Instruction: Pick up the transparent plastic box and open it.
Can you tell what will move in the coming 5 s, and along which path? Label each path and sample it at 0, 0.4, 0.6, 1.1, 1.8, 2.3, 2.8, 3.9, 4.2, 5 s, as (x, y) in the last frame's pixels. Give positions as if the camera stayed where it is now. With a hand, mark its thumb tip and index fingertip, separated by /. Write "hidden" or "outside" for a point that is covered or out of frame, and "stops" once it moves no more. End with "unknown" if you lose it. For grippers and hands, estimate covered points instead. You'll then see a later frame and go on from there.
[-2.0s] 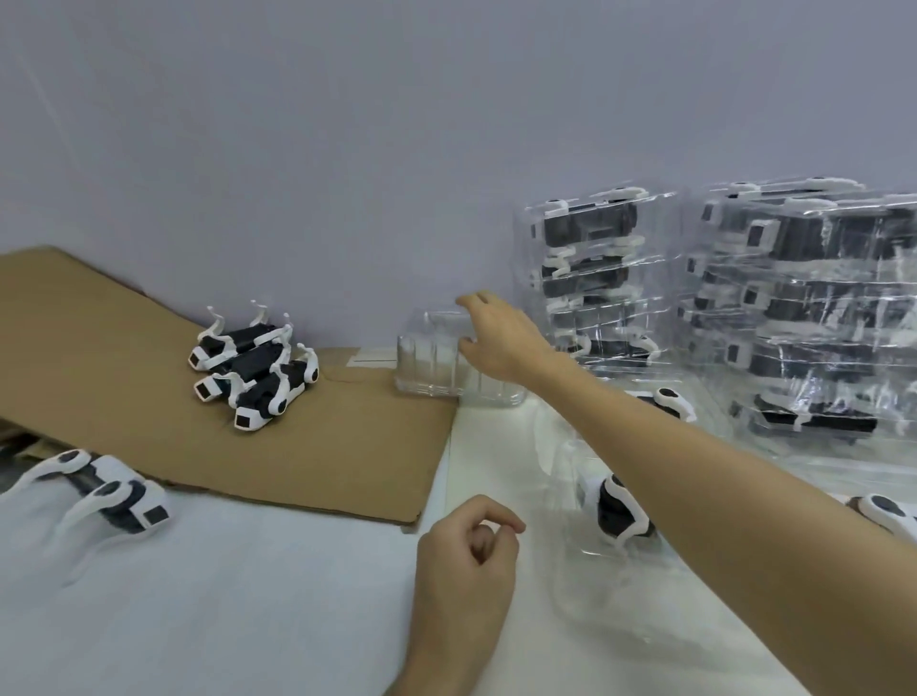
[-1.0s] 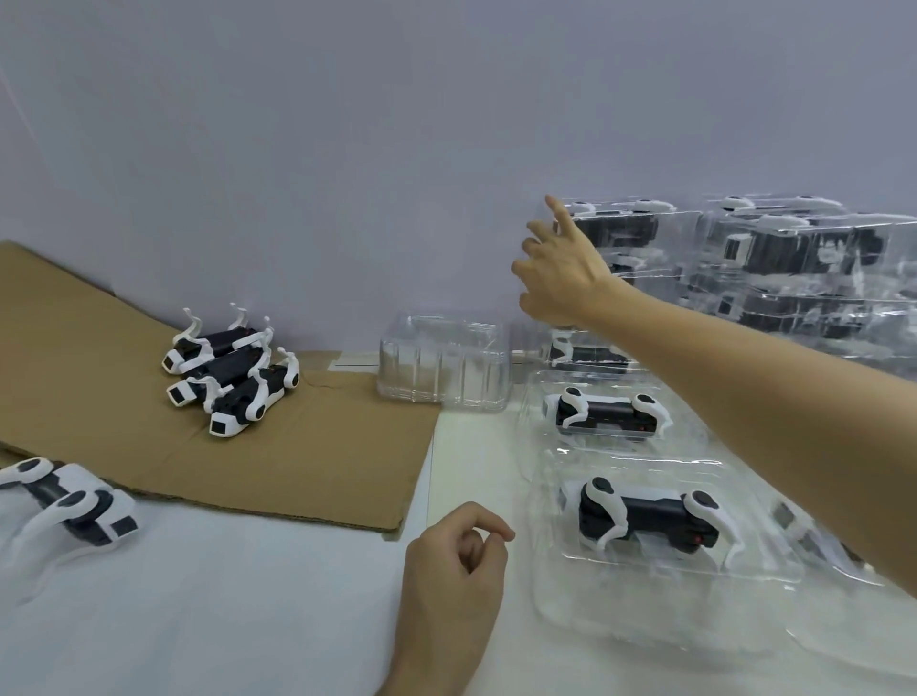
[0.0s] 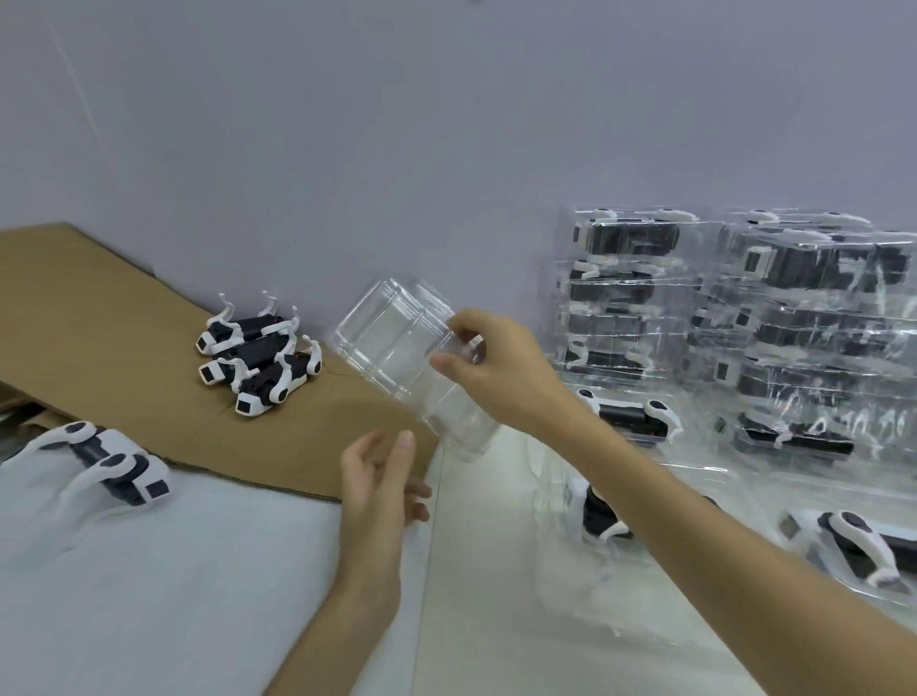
stack of clear plastic trays: (415, 364) (445, 415) (453, 418) (461, 422) (459, 421) (458, 417) (451, 424) (437, 425) (439, 427) (392, 419)
left hand: (406, 433)/(396, 427) (450, 443)/(455, 423) (457, 452)/(455, 436) (452, 451)/(458, 428) (443, 454)/(447, 446) (427, 443)/(455, 442) (437, 459)/(454, 456) (415, 465)/(437, 445) (444, 449)/(445, 437) (382, 449)/(381, 434)
right hand: (431, 355)/(441, 356) (475, 417)/(469, 395) (473, 440)/(499, 416) (500, 417)/(490, 397) (476, 437)/(504, 426) (501, 406)/(495, 405) (501, 411)/(486, 404) (477, 430)/(469, 419) (470, 444)/(473, 418) (517, 388)/(537, 382)

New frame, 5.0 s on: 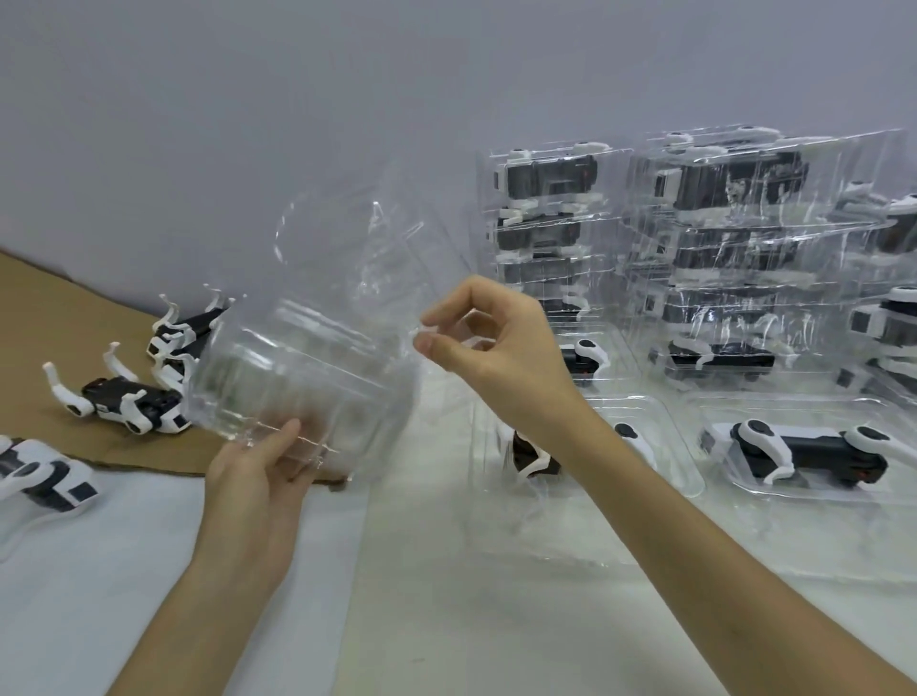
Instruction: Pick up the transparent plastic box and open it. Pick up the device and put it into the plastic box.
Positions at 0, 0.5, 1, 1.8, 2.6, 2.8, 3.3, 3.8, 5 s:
stack of clear plastic trays: (301, 390) (335, 383) (361, 377) (419, 303) stops
clear plastic tray: (375, 258) (276, 366) (589, 347) (651, 335) (500, 394) (524, 399) (573, 337) (544, 340) (363, 552)
black and white robot dog: (123, 402) (123, 402) (123, 402) (123, 402) (123, 402) (123, 402) (123, 402) (123, 402) (140, 413)
right hand: (414, 342)/(429, 333) (375, 419)/(317, 369) (609, 431)/(593, 366) (660, 427)/(623, 370) (588, 454)/(621, 336) (613, 437)/(652, 331) (631, 416)/(714, 315) (625, 419)/(683, 315) (474, 653)/(449, 506)

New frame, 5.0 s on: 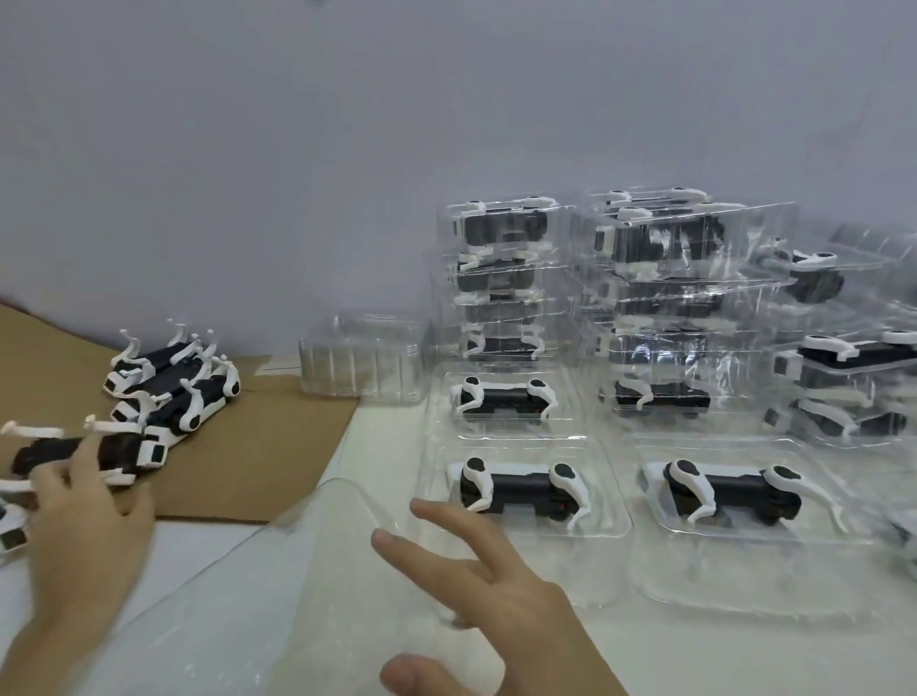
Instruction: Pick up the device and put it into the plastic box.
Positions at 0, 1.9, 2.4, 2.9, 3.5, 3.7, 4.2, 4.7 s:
clear plastic tray: (272, 603) (523, 458) (512, 454) (512, 454) (512, 454) (512, 454) (512, 466) (515, 468)
black and white robot dog: (86, 453) hidden (275, 355) (344, 316) (526, 384) (517, 398) (513, 425) (511, 430)
right hand: outside/(361, 555) (546, 436)/(530, 427) (303, 380)/(293, 311) (362, 352)/(351, 278) (522, 385)/(518, 364) (512, 404)/(510, 379) (514, 430)/(499, 407) (514, 435)/(494, 409)

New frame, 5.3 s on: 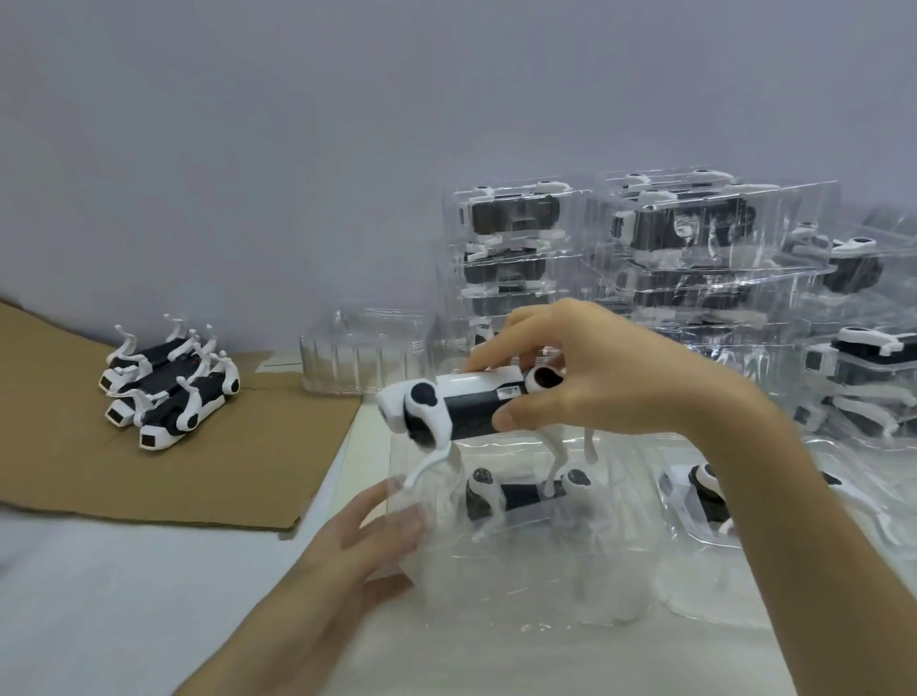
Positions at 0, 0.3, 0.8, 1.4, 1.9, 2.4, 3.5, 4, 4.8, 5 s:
clear plastic tray: (516, 495) (485, 470) (472, 461) (466, 433) (443, 415) (393, 417) (460, 337) (516, 341) (510, 349) (510, 349)
black and white robot dog: (476, 403) (470, 392) (477, 438) (465, 418) (435, 390) (389, 393) (452, 329) (510, 341) stops
left hand: (432, 528)/(424, 478) (383, 519)/(360, 429) (365, 521)/(341, 416) (373, 503)/(326, 407) (363, 520)/(317, 398) (375, 508)/(294, 397) (427, 430)/(339, 312) (472, 378)/(430, 315) (467, 399)/(431, 380) (459, 400)/(430, 381)
right hand: (487, 421)/(458, 378) (484, 410)/(460, 361) (481, 451)/(449, 405) (528, 373)/(514, 405) (532, 390)/(488, 282) (456, 353)/(459, 266) (543, 265)/(536, 263) (550, 302)/(538, 285) (527, 349)/(522, 324) (531, 328)/(516, 315)

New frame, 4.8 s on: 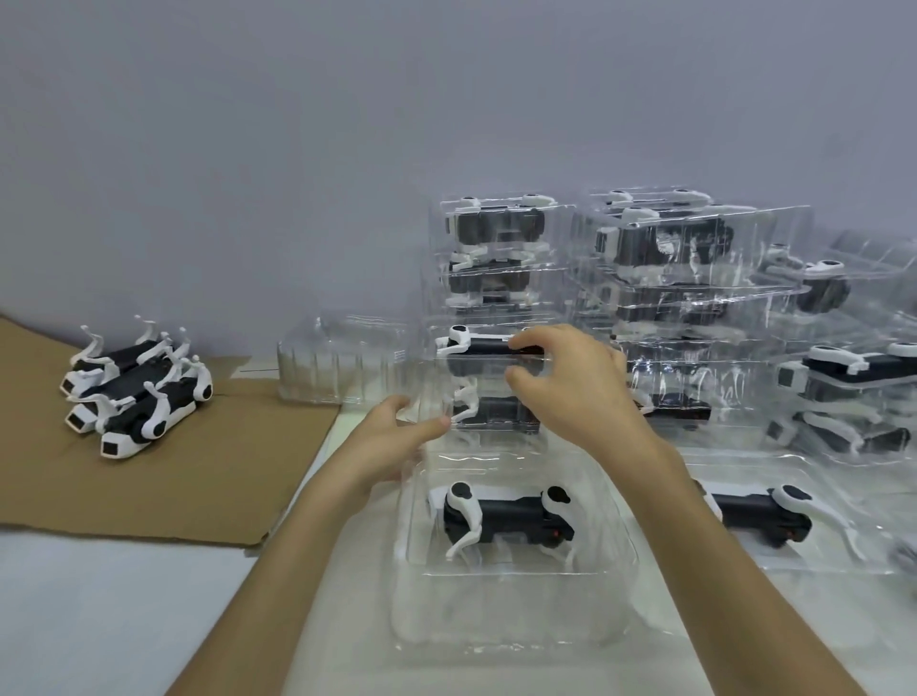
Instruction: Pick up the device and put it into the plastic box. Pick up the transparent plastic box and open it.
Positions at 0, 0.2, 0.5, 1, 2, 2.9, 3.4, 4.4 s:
stack of clear plastic trays: (345, 362) (345, 362) (345, 362) (326, 370) (276, 292) (315, 191) (337, 245) (232, 375)
left hand: (450, 410)/(414, 390) (442, 410)/(412, 390) (304, 400)/(317, 388) (343, 397)/(353, 368) (369, 371)/(357, 313) (292, 194)/(229, 175) (319, 235)/(353, 227) (164, 382)/(169, 375)
right hand: (511, 360)/(506, 335) (515, 340)/(500, 326) (532, 306)/(512, 307) (510, 312)/(489, 313) (388, 362)/(376, 305) (436, 277)/(422, 307) (441, 286)/(434, 310) (532, 223)/(538, 242)

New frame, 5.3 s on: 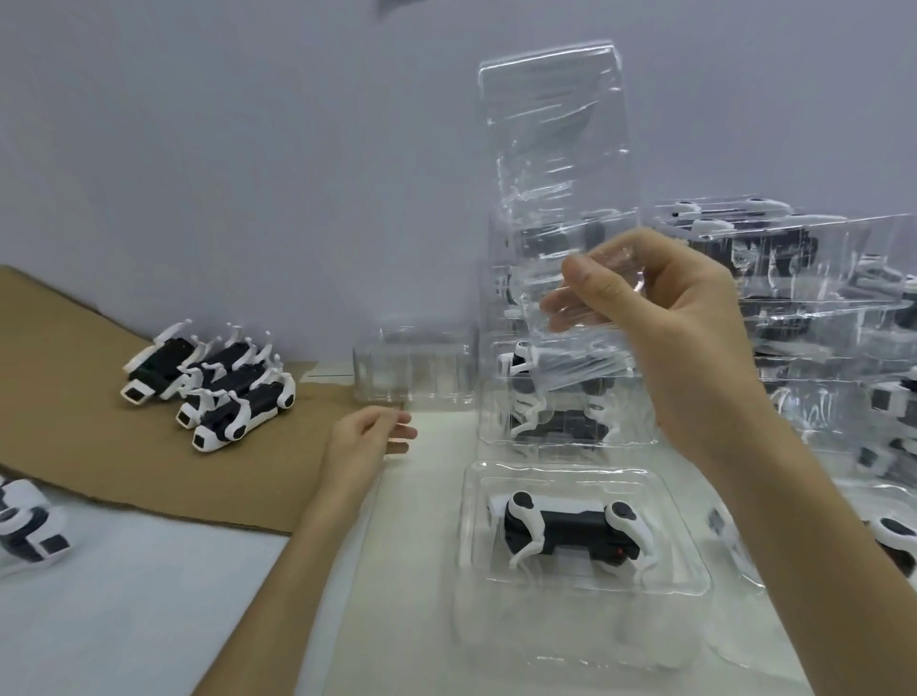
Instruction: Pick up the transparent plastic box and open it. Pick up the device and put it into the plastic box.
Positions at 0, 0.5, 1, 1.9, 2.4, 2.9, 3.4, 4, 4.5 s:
clear plastic tray: (565, 212) (409, 338) (456, 508) outside outside outside outside outside outside
black and white robot dog: (244, 412) (244, 412) (244, 412) (244, 412) (328, 413) (398, 413) (530, 520) (651, 476) (741, 436)
left hand: (391, 416)/(411, 422) (378, 438)/(399, 459) unknown
right hand: (566, 261)/(567, 278) (495, 380)/(492, 378) unknown

